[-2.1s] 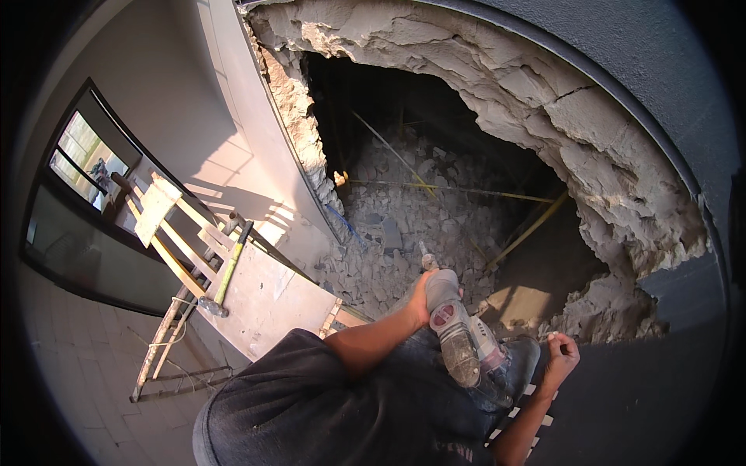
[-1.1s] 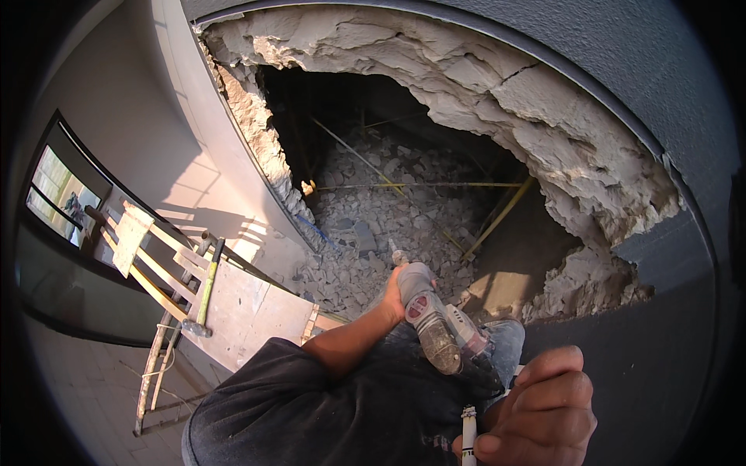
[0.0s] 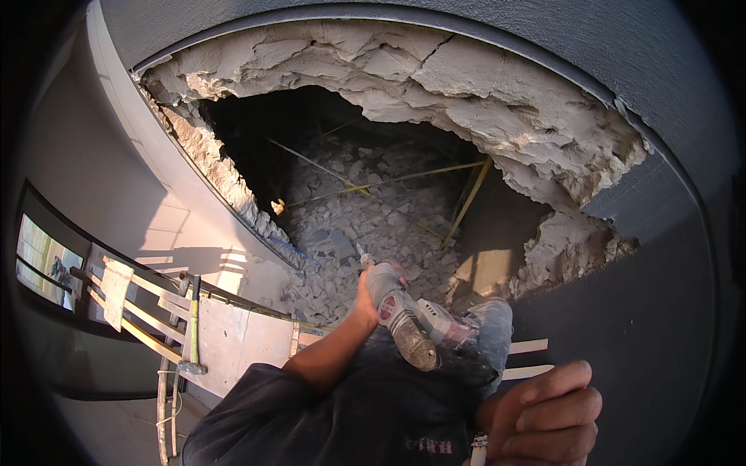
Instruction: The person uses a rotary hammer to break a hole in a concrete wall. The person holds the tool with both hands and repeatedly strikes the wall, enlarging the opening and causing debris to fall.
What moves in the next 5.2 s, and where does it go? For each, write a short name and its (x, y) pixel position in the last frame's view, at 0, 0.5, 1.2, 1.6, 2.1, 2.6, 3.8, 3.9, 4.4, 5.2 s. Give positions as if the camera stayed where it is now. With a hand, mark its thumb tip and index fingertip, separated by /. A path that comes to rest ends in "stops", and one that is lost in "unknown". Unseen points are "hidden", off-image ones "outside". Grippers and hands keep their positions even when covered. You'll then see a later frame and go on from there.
gray rotary hammer: (401, 317) (408, 313) (400, 305) (444, 295) (495, 304) (537, 323) (540, 329) (537, 327) (537, 326) (528, 319)
white cigarette: (478, 451) (496, 437) (467, 411) (583, 374) (633, 269) (592, 300) (595, 308) (594, 306) (598, 304) (660, 289)
left hand: (374, 266)/(389, 267) (382, 262)/(397, 263) (376, 256)/(389, 256) (421, 247)/(435, 248) (479, 257)/(492, 259) (531, 278)/(539, 284) (535, 290)/(539, 294) (530, 286)/(535, 290) (528, 282)/(535, 285) (520, 275)/(525, 278)
right hand: outside (506, 455)/(519, 445) (448, 403)/(466, 400) (624, 345)/(637, 338) (643, 277)/(651, 272) (596, 302)/(595, 300) (598, 310)/(597, 307) (597, 308)/(596, 305) (602, 306)/(601, 304) (671, 293)/(674, 293)

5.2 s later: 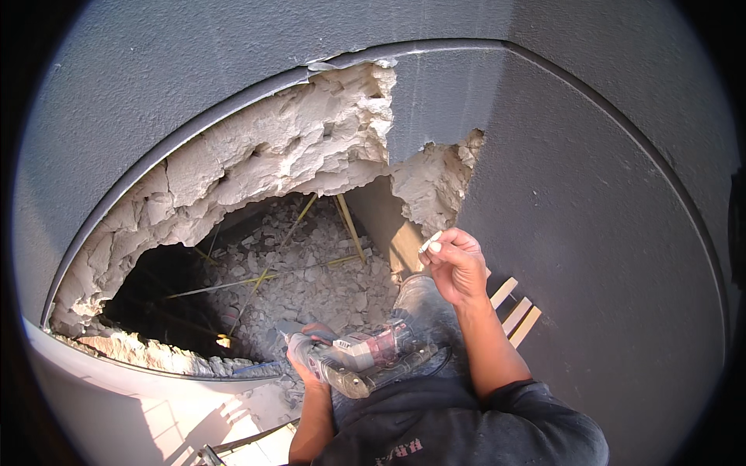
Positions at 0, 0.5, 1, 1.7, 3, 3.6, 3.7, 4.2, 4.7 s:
gray rotary hammer: (336, 361) (340, 365) (340, 371) (358, 360) outside (601, 340) (598, 319) (581, 273) (589, 269)
white cigarette: (430, 241) (463, 263) (550, 449) (596, 381) (541, 438) stops
left hand: (293, 341)/(303, 336) (292, 348)/(303, 343) (294, 353)/(306, 347) (310, 341)/(322, 336) (560, 417)/(569, 405) (599, 260)/(596, 270) (589, 237)/(590, 252) (568, 200)/(569, 217) (575, 196)/(574, 209)
right hand: (433, 246)/(439, 241) (464, 272)/(473, 262) (530, 462)/(564, 452) (589, 375)/(614, 342) outside (585, 435)/(590, 419) (586, 421)/(590, 402) (585, 371)/(584, 358) (588, 367)/(589, 362)

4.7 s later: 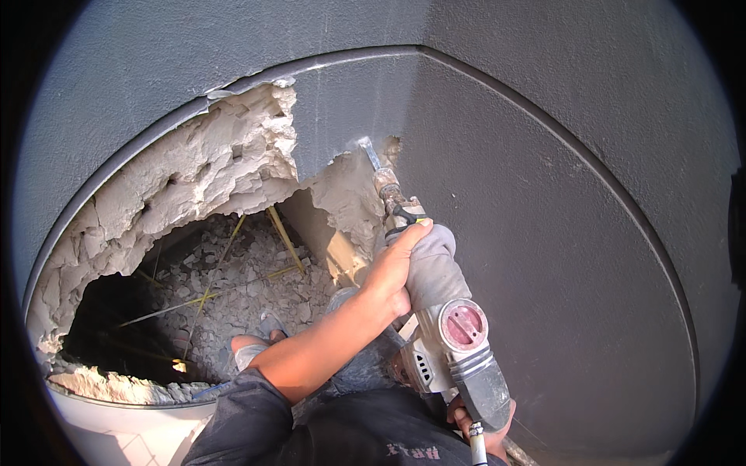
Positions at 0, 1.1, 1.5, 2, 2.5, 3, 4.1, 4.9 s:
gray rotary hammer: (446, 308) (499, 233) (528, 287) (578, 298) (559, 271) (553, 250) (565, 268) (585, 386)
left hand: (427, 225)/(434, 237) (471, 165)/(476, 183) (508, 226)/(508, 241) (568, 232)/(561, 242) (549, 199)/(544, 211) (539, 174)/(540, 195) (552, 188)/(552, 206) (590, 314)/(579, 317)
right hand: (453, 411)/(458, 403) (521, 320)/(521, 307) (544, 361)/(543, 350) (581, 371)/(580, 364) (563, 364)/(561, 349) (556, 357)/(559, 337) (567, 361)/(568, 344) (570, 454)/(568, 450)

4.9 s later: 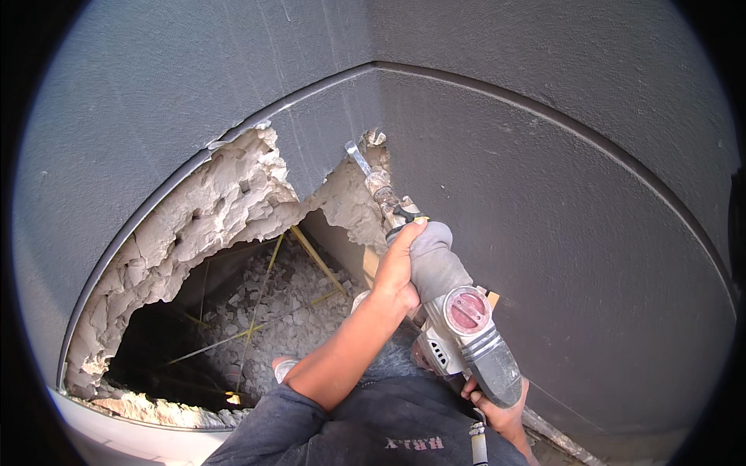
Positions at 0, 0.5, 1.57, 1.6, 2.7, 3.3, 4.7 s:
gray rotary hammer: (452, 298) (385, 294) (351, 260) (350, 258) (372, 228) (311, 291) (276, 325)
left hand: (419, 220)/(431, 231) (357, 213)/(375, 227) (330, 197)/(346, 209) (329, 195)/(346, 207) (348, 174)/(359, 183) (280, 237)/(306, 234) (255, 276)/(268, 276)
right hand: (474, 394)/(470, 387) (413, 396)/(417, 381) (369, 355)/(371, 342) (368, 354)/(370, 341) (396, 295)/(397, 288) (339, 359)/(336, 348) (302, 399)/(309, 388)

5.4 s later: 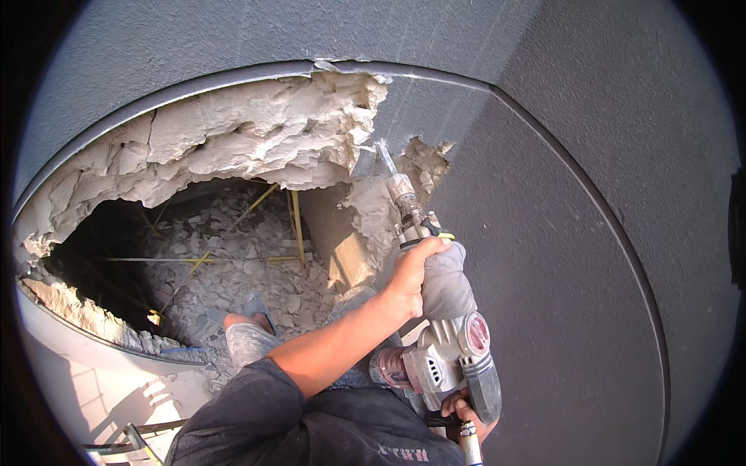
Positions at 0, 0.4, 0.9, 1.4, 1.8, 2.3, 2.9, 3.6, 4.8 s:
gray rotary hammer: (450, 320) (505, 343) (501, 401) (536, 383) (547, 346) (523, 255) (530, 266) (530, 249) (563, 271)
left hand: (442, 240)/(449, 246) (492, 271)/(498, 273) (500, 340)/(507, 336) (546, 311)/(546, 311) (548, 256)/(551, 272) (518, 178)/(525, 195) (525, 189)/(529, 203) (521, 183)/(527, 199) (561, 211)/(559, 219)
right hand: (464, 400)/(461, 394) (510, 410)/(508, 402) outside/(490, 460) (518, 455)/(524, 439) (529, 443)/(530, 429) (517, 356)/(519, 347) (523, 357)/(528, 347) (531, 335)/(531, 325) (555, 350)/(554, 340)

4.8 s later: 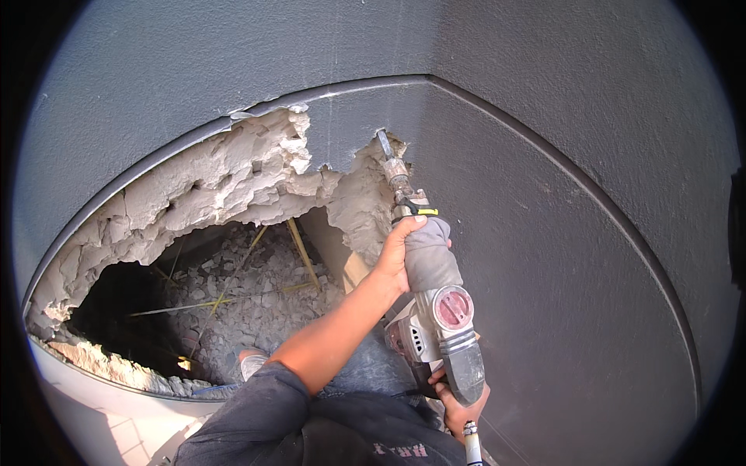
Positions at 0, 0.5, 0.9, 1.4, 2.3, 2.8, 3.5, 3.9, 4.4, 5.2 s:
gray rotary hammer: (439, 294) (403, 334) (361, 388) (331, 353) (321, 315) (393, 380) (476, 410) (354, 408) (350, 343) (419, 385)
left hand: (423, 222)/(438, 228) (389, 269)/(405, 277) (339, 294)/(363, 300) (304, 263)/(328, 267) (298, 230)/(323, 238) (356, 306)/(390, 303) (461, 318)/(481, 313) (310, 311)/(354, 311) (318, 235)/(353, 242) (395, 320)/(429, 303)
right hand: (439, 386)/(441, 374) (407, 425)/(409, 411) outside/(378, 463) (349, 443)/(359, 432) (342, 414)/(350, 405) (412, 449)/(411, 443) outside outside (372, 435)/(379, 426) (421, 454)/(430, 438)

